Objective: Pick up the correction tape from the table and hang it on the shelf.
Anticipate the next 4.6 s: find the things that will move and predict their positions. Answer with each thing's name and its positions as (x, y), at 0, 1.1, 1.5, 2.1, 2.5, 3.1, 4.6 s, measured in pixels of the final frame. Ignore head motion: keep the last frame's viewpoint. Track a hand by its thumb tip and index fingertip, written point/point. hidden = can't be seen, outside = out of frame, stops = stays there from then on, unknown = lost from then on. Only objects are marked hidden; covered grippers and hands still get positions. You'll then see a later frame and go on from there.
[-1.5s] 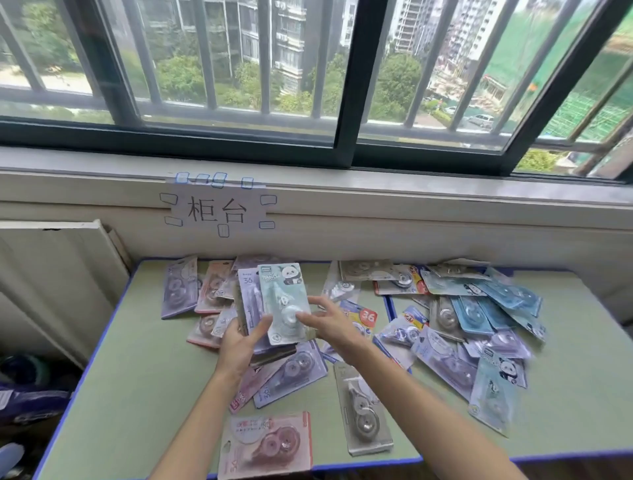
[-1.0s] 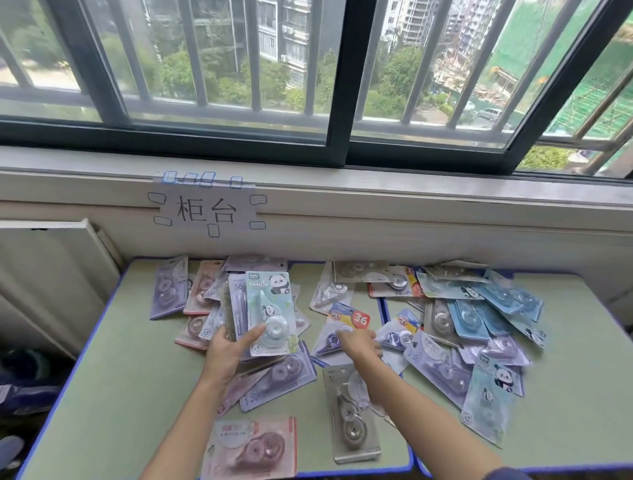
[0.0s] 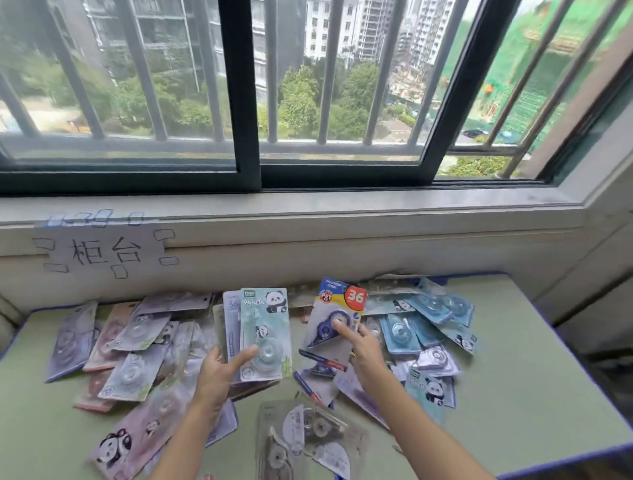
mint panda correction tape pack: (265, 334) outside hidden hidden hidden hidden hidden
purple correction tape pack: (232, 327) outside hidden hidden hidden hidden hidden
olive correction tape pack: (219, 332) outside hidden hidden hidden hidden hidden
left hand: (254, 349)/(230, 339) outside unknown

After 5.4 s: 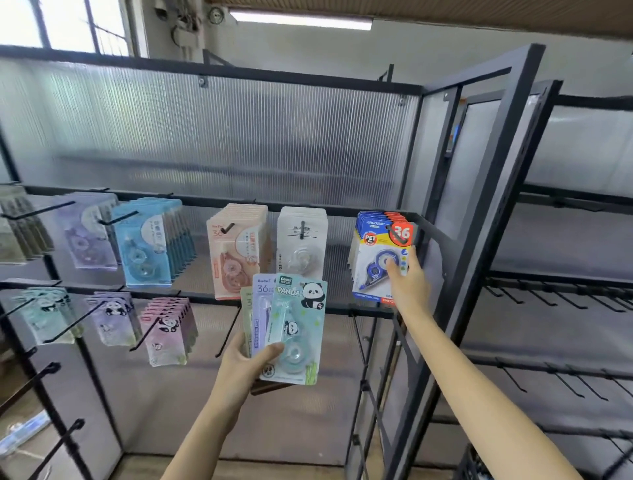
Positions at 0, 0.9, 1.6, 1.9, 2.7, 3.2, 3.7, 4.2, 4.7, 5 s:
mint panda correction tape pack: (294, 330) (233, 335) (76, 345) outside outside outside (26, 324) (1, 314) stops
purple correction tape pack: (262, 317) (195, 334) outside outside outside outside outside outside outside outside
olive correction tape pack: (246, 315) (173, 326) outside outside outside outside outside outside outside outside
left hand: (284, 350)/(274, 332) (203, 342)/(204, 339) outside outside outside outside outside outside outside outside
right hand: (389, 257)/(396, 250) (254, 319)/(262, 314) (110, 327)/(103, 325) (20, 354)/(15, 356) outside outside (43, 321)/(57, 326) outside outside outside/(4, 239)

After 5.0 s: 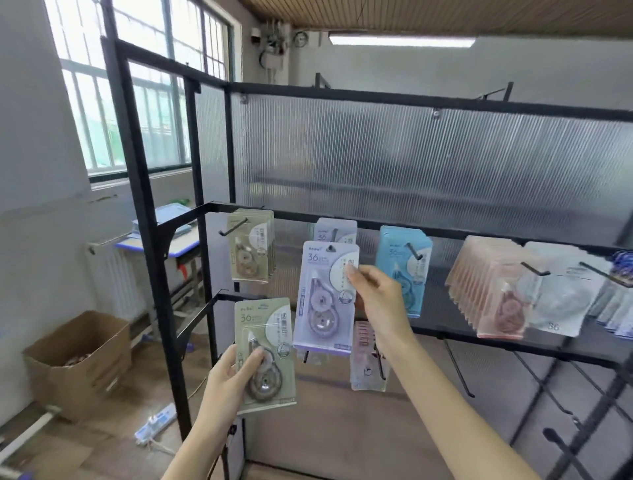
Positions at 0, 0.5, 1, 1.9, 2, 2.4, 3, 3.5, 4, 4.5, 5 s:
purple correction tape pack: (326, 297) (324, 292) (322, 301) (333, 261) stops
olive correction tape pack: (265, 354) (254, 335) (247, 333) (244, 329) (241, 325) (218, 297) (223, 279) (247, 253) stops
left hand: (260, 353)/(263, 347) (255, 327)/(256, 323) (249, 324)/(250, 320) (242, 324)/(244, 317) (234, 320)/(239, 312) (174, 290)/(177, 280) (167, 289)/(142, 251) (168, 295)/(148, 260) (189, 373)/(174, 350) (146, 467)/(116, 454) outside
right hand: (346, 266)/(341, 272) (345, 256)/(340, 262) (345, 267)/(341, 276) (321, 276)/(326, 278) (286, 282)/(285, 286) (231, 263)/(230, 269) (234, 246)/(234, 256) (257, 236)/(261, 244) (213, 352)/(209, 338) (173, 426)/(160, 407) (58, 466)/(40, 450)

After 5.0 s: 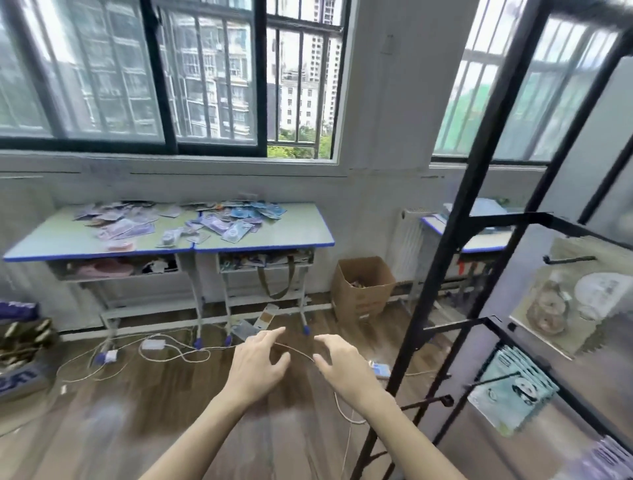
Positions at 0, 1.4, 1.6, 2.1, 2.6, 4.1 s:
olive correction tape pack: hidden (172, 236) (172, 236) (172, 236) (163, 210) (191, 188)
mint panda correction tape pack: (237, 231) (237, 231) (237, 231) (237, 231) hidden (226, 206)
left hand: (289, 353)/(285, 328) (164, 227)/(156, 221) (161, 222)/(155, 218) (145, 204)/(143, 205) (149, 197)/(148, 196) (192, 190)/(193, 193)
right hand: (314, 353)/(314, 333) (181, 224)/(183, 225) (177, 222)/(179, 221) (179, 225)/(180, 225) (174, 209)/(175, 203) (224, 201)/(242, 204)

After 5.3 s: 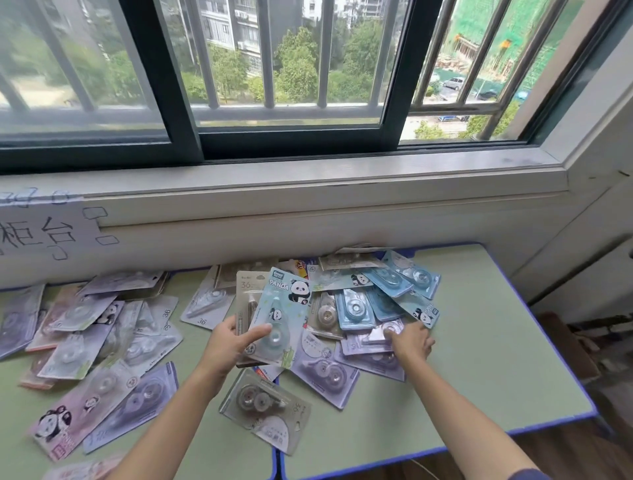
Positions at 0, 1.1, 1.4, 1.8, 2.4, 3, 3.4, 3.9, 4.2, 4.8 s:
olive correction tape pack: (250, 312) outside outside hidden hidden hidden hidden hidden hidden hidden
mint panda correction tape pack: (278, 318) outside outside hidden hidden hidden hidden hidden hidden hidden
purple correction tape pack: (374, 337) outside hidden hidden hidden hidden hidden hidden hidden hidden
left hand: (273, 329)/(266, 318) outside outside unknown
right hand: (387, 332)/(422, 331) outside unknown

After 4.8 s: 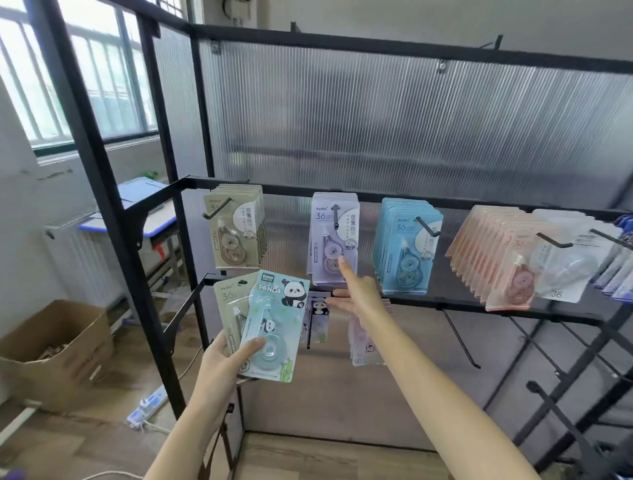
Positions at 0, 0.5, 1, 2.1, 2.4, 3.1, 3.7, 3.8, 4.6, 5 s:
olive correction tape pack: (233, 315) (256, 330) (180, 396) (168, 370) (174, 362) (187, 303) (218, 257) (225, 247) (232, 237) (232, 237)
mint panda correction tape pack: (273, 326) (290, 351) (275, 400) (237, 330) (240, 320) (225, 324) stops
left hand: (270, 345)/(259, 326) (279, 373)/(276, 348) (164, 411)/(178, 394) (155, 370)/(167, 362) (166, 361)/(171, 354) (150, 308)/(155, 292) (143, 284)/(115, 244) (143, 283)/(115, 244) (103, 390)/(90, 358) outside
right hand: (337, 255)/(345, 272) (321, 322)/(317, 335) (305, 366)/(300, 377) (254, 312)/(255, 323) (257, 309)/(258, 319) (200, 261)/(197, 261) (236, 223)/(233, 224) (240, 218)/(239, 219) (152, 352)/(146, 343) outside

